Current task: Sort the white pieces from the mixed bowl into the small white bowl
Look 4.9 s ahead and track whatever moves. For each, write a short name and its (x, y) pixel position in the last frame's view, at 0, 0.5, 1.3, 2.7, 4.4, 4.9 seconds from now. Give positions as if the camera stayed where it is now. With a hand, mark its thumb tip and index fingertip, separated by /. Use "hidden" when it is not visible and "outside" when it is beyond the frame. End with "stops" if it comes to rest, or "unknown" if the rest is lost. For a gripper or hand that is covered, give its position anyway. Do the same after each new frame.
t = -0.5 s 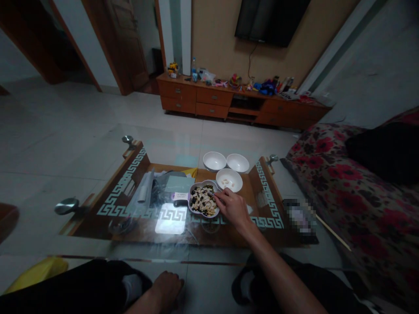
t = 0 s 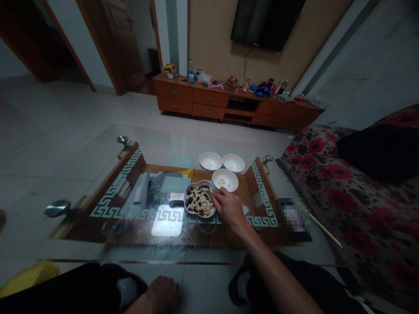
purple tweezers: (209, 194) (210, 193) (211, 194) (208, 191) (229, 181) (218, 191)
right hand: (212, 196)/(211, 196) (214, 197)/(212, 196) (213, 197)/(211, 195) (210, 197)/(208, 194) (234, 184)/(230, 182) (219, 192)/(217, 192)

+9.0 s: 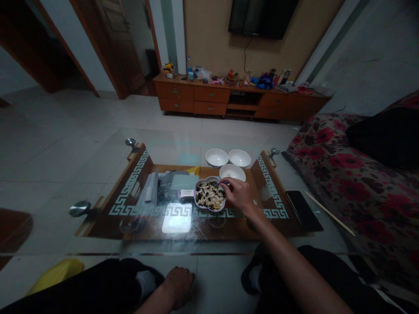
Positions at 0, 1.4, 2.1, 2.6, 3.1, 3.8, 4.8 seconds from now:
purple tweezers: (223, 182) (223, 183) (245, 170) (233, 179) (226, 185) (230, 183) (244, 169)
right hand: (222, 184)/(219, 184) (223, 185)/(222, 185) (245, 170)/(244, 170) (232, 181)/(230, 182) (227, 188)/(223, 188) (228, 186)/(225, 186) (244, 170)/(243, 169)

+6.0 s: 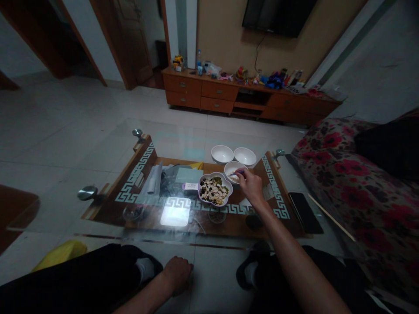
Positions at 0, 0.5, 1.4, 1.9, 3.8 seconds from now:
purple tweezers: (237, 174) (229, 175) (253, 165) (231, 179) hidden
left hand: (189, 289)/(188, 274) (189, 289)/(188, 273) (189, 289)/(188, 273) (188, 290)/(188, 274) (207, 280)/(207, 263)
right hand: (237, 173)/(235, 173) (232, 175)/(229, 175) (253, 165)/(252, 165) (230, 179)/(229, 179) unknown

